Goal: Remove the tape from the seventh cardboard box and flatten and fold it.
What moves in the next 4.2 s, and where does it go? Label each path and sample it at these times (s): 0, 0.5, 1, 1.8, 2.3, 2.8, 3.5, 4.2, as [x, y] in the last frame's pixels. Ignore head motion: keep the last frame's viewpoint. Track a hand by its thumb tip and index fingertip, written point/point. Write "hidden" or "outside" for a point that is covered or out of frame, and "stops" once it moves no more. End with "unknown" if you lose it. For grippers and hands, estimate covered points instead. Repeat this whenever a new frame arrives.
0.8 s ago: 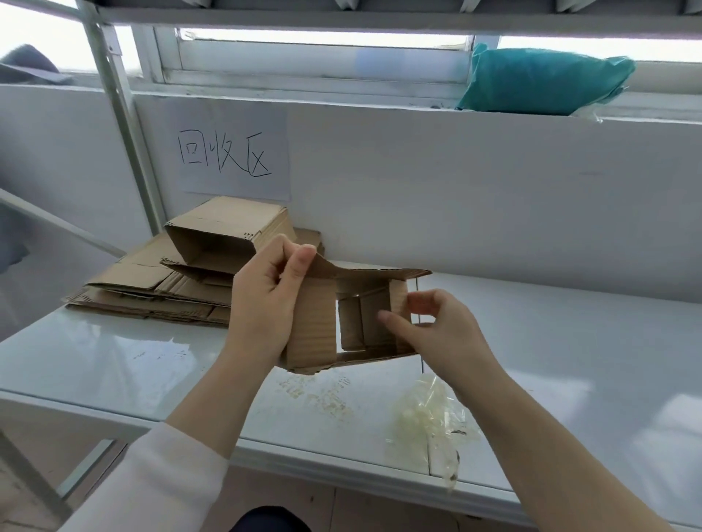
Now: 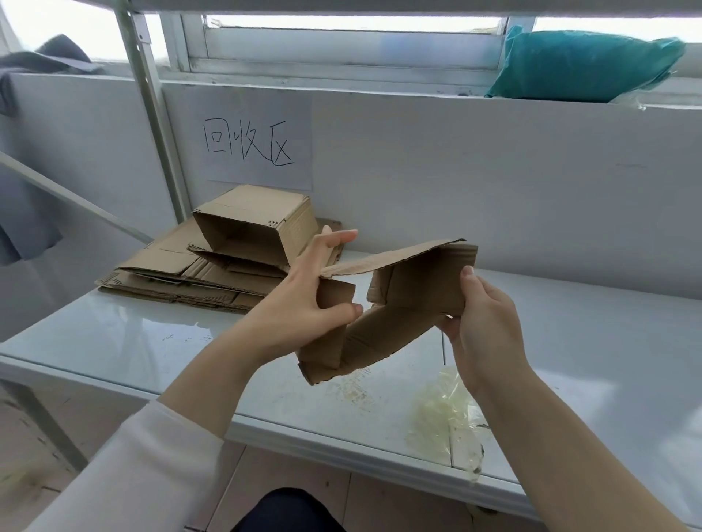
small brown cardboard box: [384, 302] [356, 306] [298, 304] [256, 248] [261, 255] [262, 251] [259, 252] [255, 207]
left hand: [365, 308]/[367, 230] [315, 301]/[258, 291] [246, 305]/[232, 289] [230, 235]/[212, 233] [239, 238]/[243, 228] [253, 235]/[240, 222] [252, 235]/[241, 223] [241, 199]/[235, 198]
right hand: [467, 266]/[443, 268] [442, 292]/[430, 273] [372, 311]/[363, 306] [279, 245]/[296, 254] [254, 260]/[274, 240] [254, 259]/[270, 237] [249, 263]/[272, 240] [252, 211]/[269, 197]

